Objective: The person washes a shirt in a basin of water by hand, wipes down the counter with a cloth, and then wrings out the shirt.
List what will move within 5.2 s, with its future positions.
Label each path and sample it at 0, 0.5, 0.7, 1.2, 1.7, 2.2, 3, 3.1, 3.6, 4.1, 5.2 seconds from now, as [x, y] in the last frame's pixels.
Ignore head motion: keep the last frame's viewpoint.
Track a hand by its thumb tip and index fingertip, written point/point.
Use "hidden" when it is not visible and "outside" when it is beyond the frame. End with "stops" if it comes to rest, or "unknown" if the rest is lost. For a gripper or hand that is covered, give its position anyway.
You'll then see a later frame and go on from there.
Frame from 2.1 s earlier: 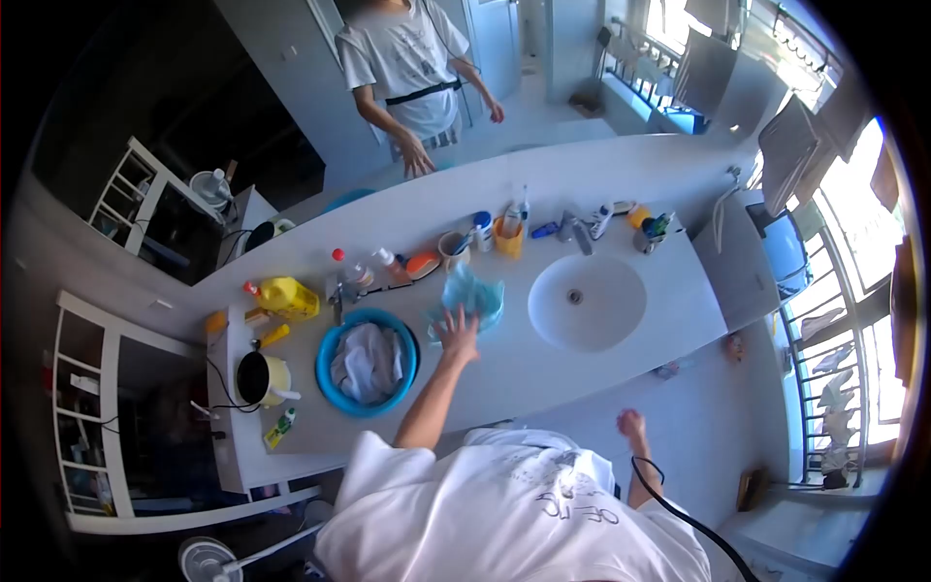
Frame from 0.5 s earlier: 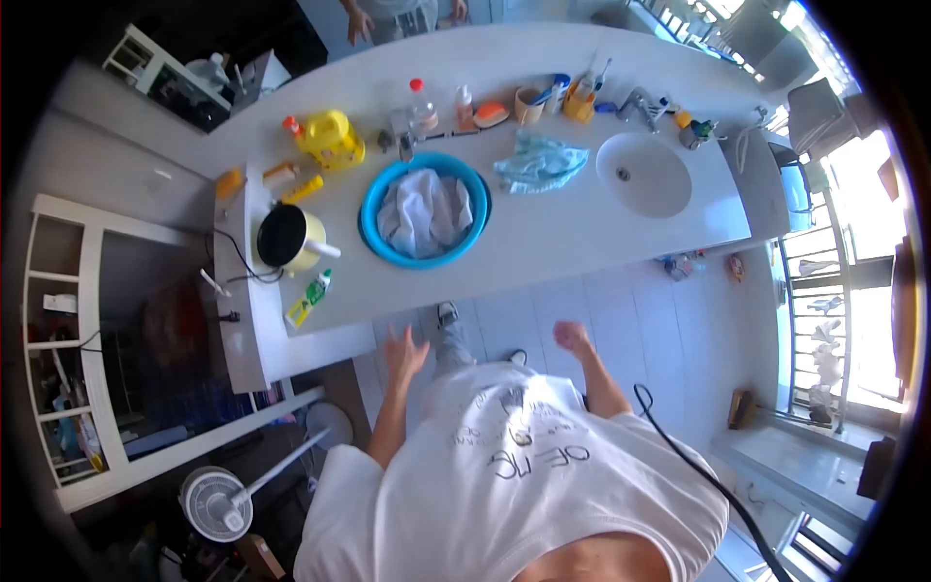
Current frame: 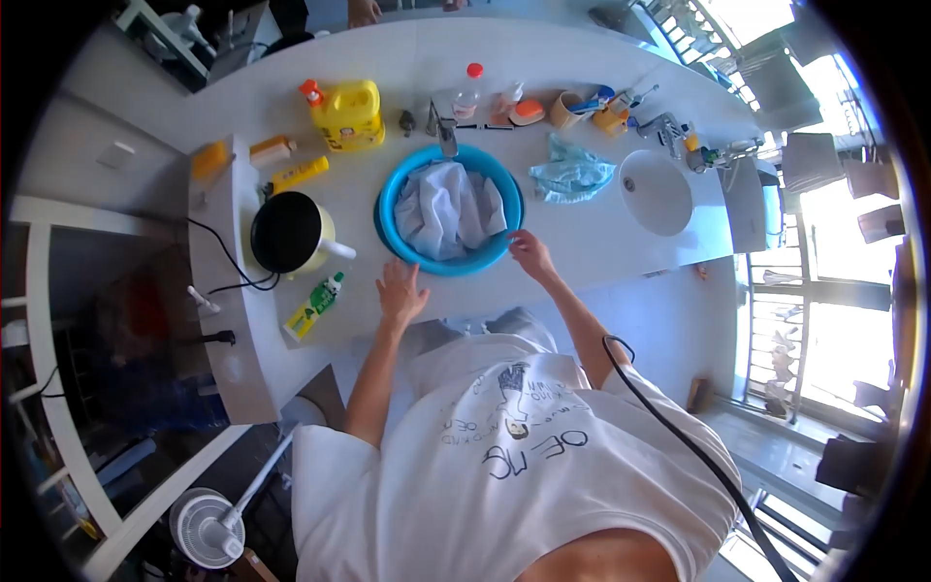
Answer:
white shirt: [448, 210] [445, 205] [443, 205] [469, 208] [488, 196] [505, 211] [489, 197] [486, 194] [483, 196] [490, 206] [485, 210]
left hand: [422, 290]/[412, 266] [387, 326]/[381, 315] [405, 307]/[398, 293] [448, 219]/[442, 208] [479, 185]/[469, 169] [484, 211]/[462, 176] [468, 140]/[462, 151] [461, 131]/[464, 141] [487, 167]/[467, 150] [475, 186]/[474, 179] [474, 181]/[475, 176]
right hand: [512, 245]/[509, 238] [447, 246]/[439, 239] [465, 229]/[461, 226] [539, 226]/[534, 222] [522, 195]/[516, 179] [513, 185]/[504, 175] [512, 155]/[503, 147] [512, 158]/[512, 139] [515, 167]/[514, 165] [529, 172]/[527, 166] [521, 191]/[519, 184]

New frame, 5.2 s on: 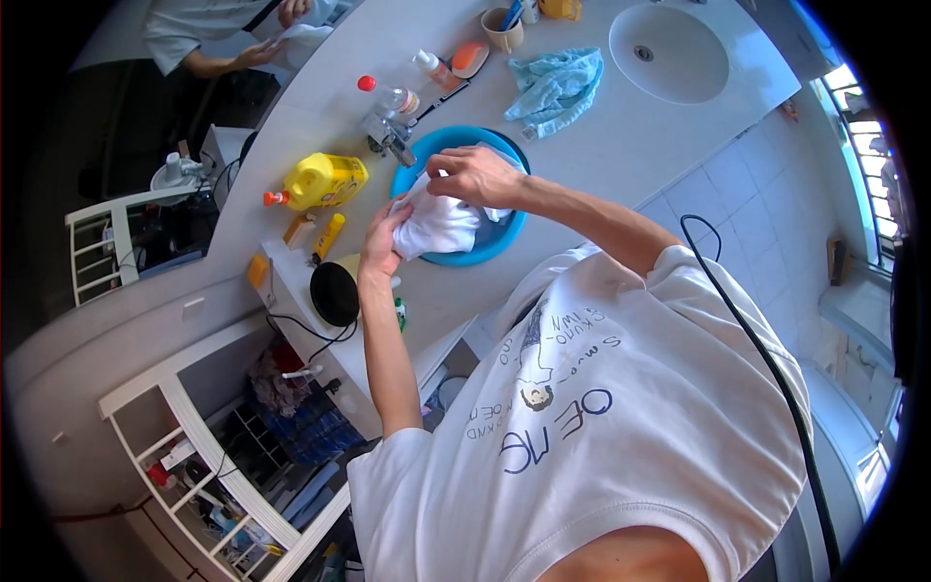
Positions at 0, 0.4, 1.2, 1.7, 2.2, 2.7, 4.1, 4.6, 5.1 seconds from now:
white shirt: [441, 218] [445, 214] [483, 186] [485, 192] [478, 198] [444, 215] [467, 199] [447, 207] [433, 204]
left hand: [408, 205]/[415, 193] [413, 201]/[420, 189] [446, 208]/[449, 200] [453, 225]/[453, 218] [439, 233]/[442, 222] [418, 243]/[397, 228] [467, 201]/[458, 188] [387, 191]/[380, 212] [367, 192]/[361, 190]
right hand: [446, 192]/[440, 188] [454, 182]/[451, 177] [714, 4]/outside [684, 54]/[677, 45] [715, 61]/[691, 49] [488, 198]/[480, 178] [490, 183]/[489, 165] [491, 199]/[466, 169] [474, 176]/[451, 177]

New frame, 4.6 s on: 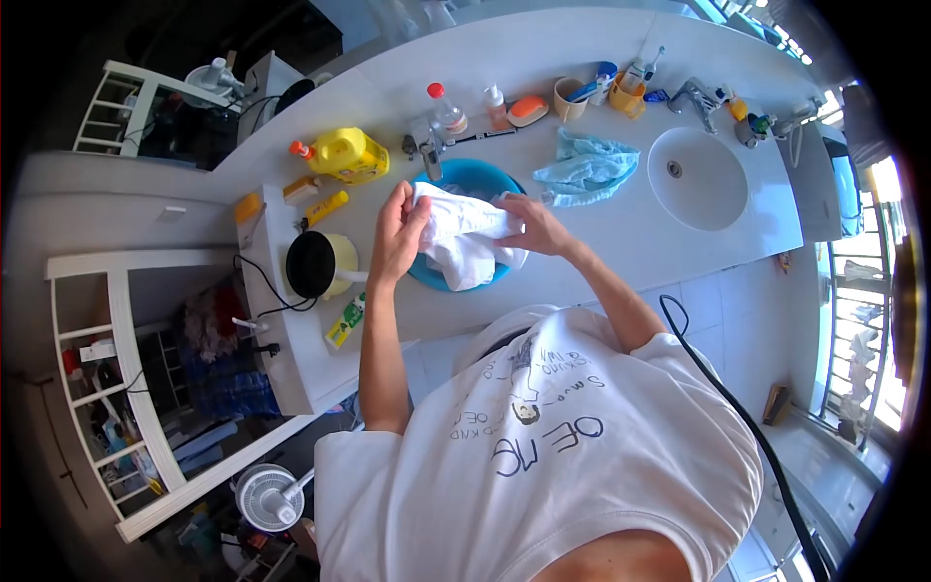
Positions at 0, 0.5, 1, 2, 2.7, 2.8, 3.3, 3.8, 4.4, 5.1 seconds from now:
white shirt: [464, 233] [461, 226] [482, 226] [475, 229] [477, 234] [477, 236] [479, 241] [465, 230] [444, 236] [438, 205]
left hand: [427, 196]/[410, 211] [415, 189]/[407, 185] [468, 234]/[460, 196] [454, 238]/[444, 188] [457, 247]/[449, 201] [459, 247]/[450, 201] [463, 252]/[453, 209] [457, 244]/[410, 191] [411, 254]/[405, 255] [402, 160]/[371, 136]
right hand: [499, 242]/[491, 207] [505, 218]/[482, 210] [520, 190]/[499, 185] [495, 218]/[489, 199] [495, 227]/[493, 210] [495, 228]/[492, 213] [495, 238]/[492, 219] [462, 233]/[462, 209] [484, 206]/[503, 216] [458, 150]/[448, 133]

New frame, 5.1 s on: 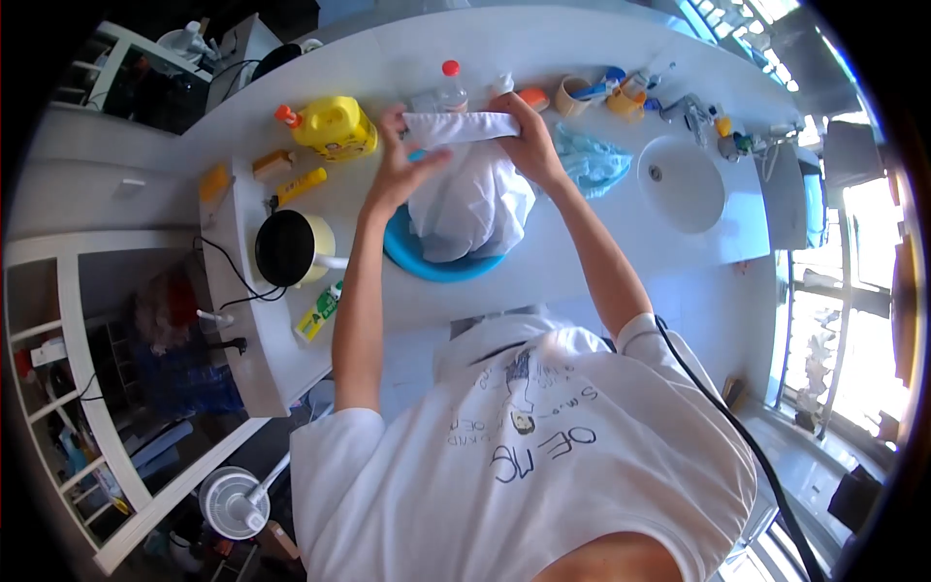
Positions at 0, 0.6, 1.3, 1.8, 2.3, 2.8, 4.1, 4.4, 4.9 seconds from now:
white shirt: [467, 189] [455, 173] [489, 214] [478, 131] [436, 166] [435, 175] [446, 216] [448, 223] [452, 236]
left hand: [436, 135]/[397, 103] [350, 167]/[370, 163] [443, 108]/[446, 111] [375, 192]/[368, 180] [295, 147]/[329, 124] [299, 144]/[332, 120] [442, 220]/[438, 179] [443, 224]/[435, 193] [437, 219]/[432, 211]
right hand: [493, 133]/[487, 114] [551, 89]/[545, 82] [451, 165]/[429, 90] outside [523, 70]/[510, 78] [468, 68]/[461, 59] [455, 221]/[446, 176] [452, 212]/[447, 183] [465, 214]/[465, 212]

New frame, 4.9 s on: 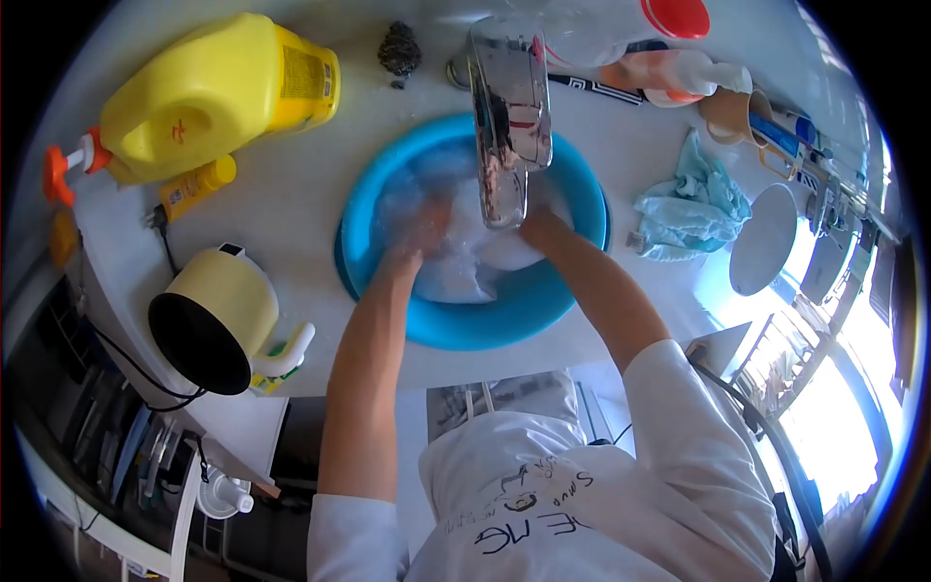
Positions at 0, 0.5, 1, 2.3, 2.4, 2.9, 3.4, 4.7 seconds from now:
left hand: [444, 212]/[435, 191] [447, 259]/[459, 202] [446, 216]/[458, 180] [461, 215]/[456, 185] [459, 212]/[455, 182] [463, 213]/[457, 177] [454, 207]/[453, 192] [455, 211]/[456, 187]
right hand: [489, 201]/[488, 193] [494, 237]/[495, 200] [481, 223]/[478, 184] [478, 215]/[484, 173] [479, 215]/[485, 174] [480, 210]/[484, 172] [483, 218]/[475, 184] [472, 213]/[468, 176]

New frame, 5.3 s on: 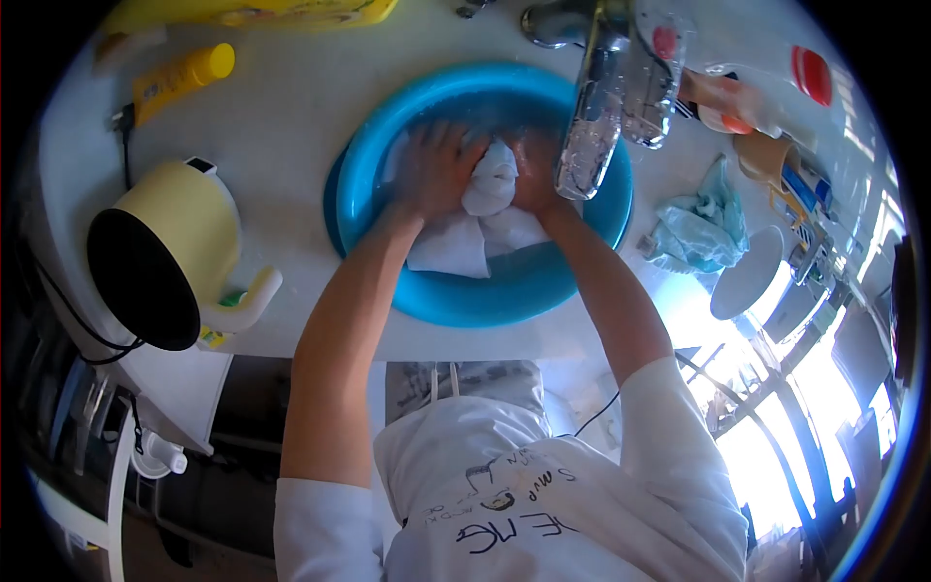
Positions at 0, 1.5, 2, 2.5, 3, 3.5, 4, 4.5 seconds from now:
white shirt: [480, 207] [477, 210] [495, 210] [494, 209] [497, 219] [502, 225] [486, 215] [472, 220]
left hand: [472, 165]/[481, 141] [466, 180]/[488, 148] [467, 207]/[492, 147] [503, 150]/[490, 108] [477, 106]/[495, 111] [463, 150]/[476, 162] [466, 223]/[479, 145] [475, 184]/[464, 158]
right hand: [481, 178]/[493, 135] [493, 187]/[499, 153] [525, 202]/[529, 187] [524, 169]/[545, 125] [495, 167]/[516, 152] [491, 174]/[487, 181] [488, 236]/[498, 161] [500, 192]/[505, 171]

